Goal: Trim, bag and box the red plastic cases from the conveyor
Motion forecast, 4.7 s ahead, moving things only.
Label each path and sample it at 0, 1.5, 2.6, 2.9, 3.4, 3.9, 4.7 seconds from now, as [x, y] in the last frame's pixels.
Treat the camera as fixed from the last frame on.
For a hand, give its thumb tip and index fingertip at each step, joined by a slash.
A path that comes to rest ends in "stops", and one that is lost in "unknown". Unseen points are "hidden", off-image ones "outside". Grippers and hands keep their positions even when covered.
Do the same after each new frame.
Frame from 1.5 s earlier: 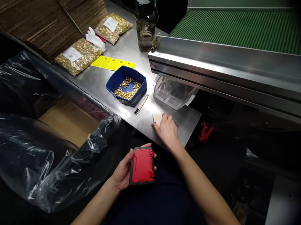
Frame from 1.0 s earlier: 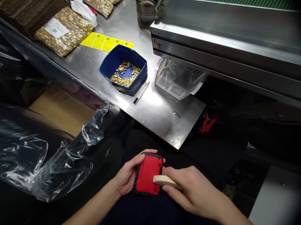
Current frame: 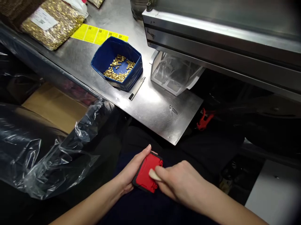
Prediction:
red plastic case with black rim: [148, 173] [150, 164] [148, 169] [138, 157] [135, 153] [140, 156] [152, 160]
beige half-round scraper: [156, 176] [154, 164] [155, 156] [155, 105] stops
orange air blow gun: [205, 119] [205, 119] [205, 119] [205, 119] [199, 122] [178, 158] [183, 154]
left hand: [152, 143]/[158, 156] [151, 142]/[158, 153] [148, 142]/[155, 151] [130, 139]/[141, 138] [129, 138]/[138, 133] [138, 147]/[138, 135] [141, 166]/[162, 145]
right hand: [153, 174]/[159, 176] [158, 171]/[162, 172] [157, 159]/[161, 158] [170, 108]/[172, 107] [207, 119]/[199, 115] [189, 159]/[187, 156] [191, 157]/[192, 157]

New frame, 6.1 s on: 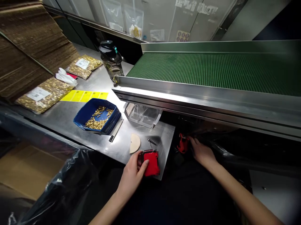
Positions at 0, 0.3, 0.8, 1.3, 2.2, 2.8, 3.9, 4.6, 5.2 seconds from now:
red plastic case with black rim: [150, 164] [149, 161] [149, 161] [149, 161] [149, 161] [149, 161] [149, 161] [167, 178] [161, 194]
small clear plastic bag: hidden hidden [146, 117] [147, 148] [155, 151] [162, 167] [133, 202] [143, 186] [155, 180]
left hand: [147, 161]/[144, 152] [143, 140]/[142, 134] [143, 119]/[141, 120] [141, 150]/[135, 144] [149, 133]/[147, 131] [146, 138]/[145, 137] [126, 209]/[116, 212] [133, 186]/[128, 203] [151, 194]/[151, 199]
right hand: [194, 147]/[190, 138] [203, 161]/[200, 157] [204, 161]/[199, 158] [149, 152]/[142, 151] [153, 159]/[151, 160] [160, 173]/[158, 176] [141, 206]/[143, 200] [169, 193]/[168, 186] [165, 209]/[165, 213]

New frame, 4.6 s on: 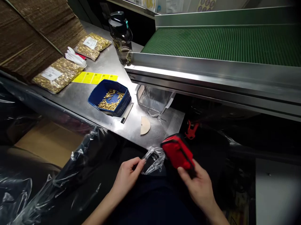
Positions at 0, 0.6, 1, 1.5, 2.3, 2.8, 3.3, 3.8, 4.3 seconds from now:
red plastic case with black rim: [178, 154] [171, 167] [168, 156] [171, 151] [170, 151] stops
small clear plastic bag: [153, 161] [164, 157] [167, 151] [168, 150] [168, 153] [166, 153] [170, 152] [167, 150] [167, 152]
left hand: [144, 160]/[140, 173] [161, 167]/[160, 171] [168, 168]/[168, 172] [171, 173]/[178, 172] [164, 151]/[168, 148] [158, 153]/[160, 149] [154, 153]/[158, 148] [170, 162]/[177, 150] [170, 165]/[173, 143]
right hand: [178, 167]/[177, 162] [174, 180]/[173, 183] [172, 166]/[169, 164] [172, 160]/[169, 155] [175, 148]/[177, 144] [177, 146]/[175, 144] [193, 149]/[187, 151] [173, 159]/[169, 151] [173, 152]/[172, 156]

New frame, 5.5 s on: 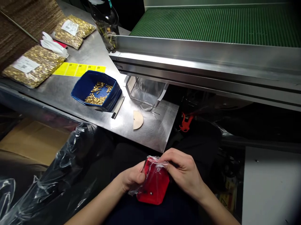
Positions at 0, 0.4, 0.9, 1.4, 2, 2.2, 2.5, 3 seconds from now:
red plastic case with black rim: [154, 181] [155, 158] [157, 162] [151, 163] [164, 173] [162, 162] [159, 157] [155, 157]
small clear plastic bag: [151, 179] [156, 158] [158, 161] [151, 161] [162, 172] [162, 161] [160, 158] [155, 155]
left hand: [144, 179]/[163, 167] [165, 175]/[157, 142] [152, 165]/[163, 154] [142, 143]/[155, 151] [160, 174]/[162, 148] [169, 181]/[166, 152] [160, 164]/[163, 148] [151, 166]/[156, 145]
right hand: [163, 163]/[158, 165] [163, 154]/[162, 156] [164, 159]/[161, 158] [157, 174]/[153, 178] [167, 152]/[167, 153] [167, 155]/[167, 156] [164, 157]/[167, 157] [160, 162]/[156, 159]

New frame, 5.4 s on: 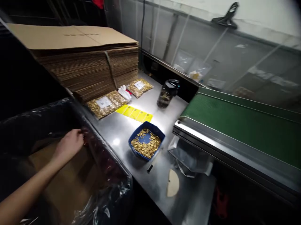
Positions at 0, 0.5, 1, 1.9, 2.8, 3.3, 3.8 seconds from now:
bunch of white plastic strips: hidden [203, 178] [213, 176] [225, 217] outside outside outside
left hand: [85, 134]/[84, 133] [195, 185]/[198, 175] [207, 174]/[201, 169] [190, 154]/[189, 156] [200, 152]/[199, 156] [193, 154]/[193, 146] [207, 159]/[203, 154]

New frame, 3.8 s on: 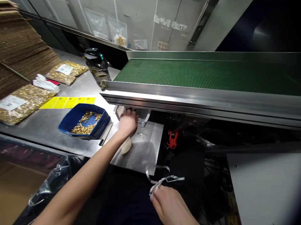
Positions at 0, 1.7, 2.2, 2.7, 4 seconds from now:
small brass inserts: hidden hidden [83, 129] [110, 152] [168, 171]
left hand: [140, 117]/[139, 115] [90, 126]/[86, 125] [89, 129]/[85, 129] [108, 146]/[111, 149] [171, 167]/[170, 173]

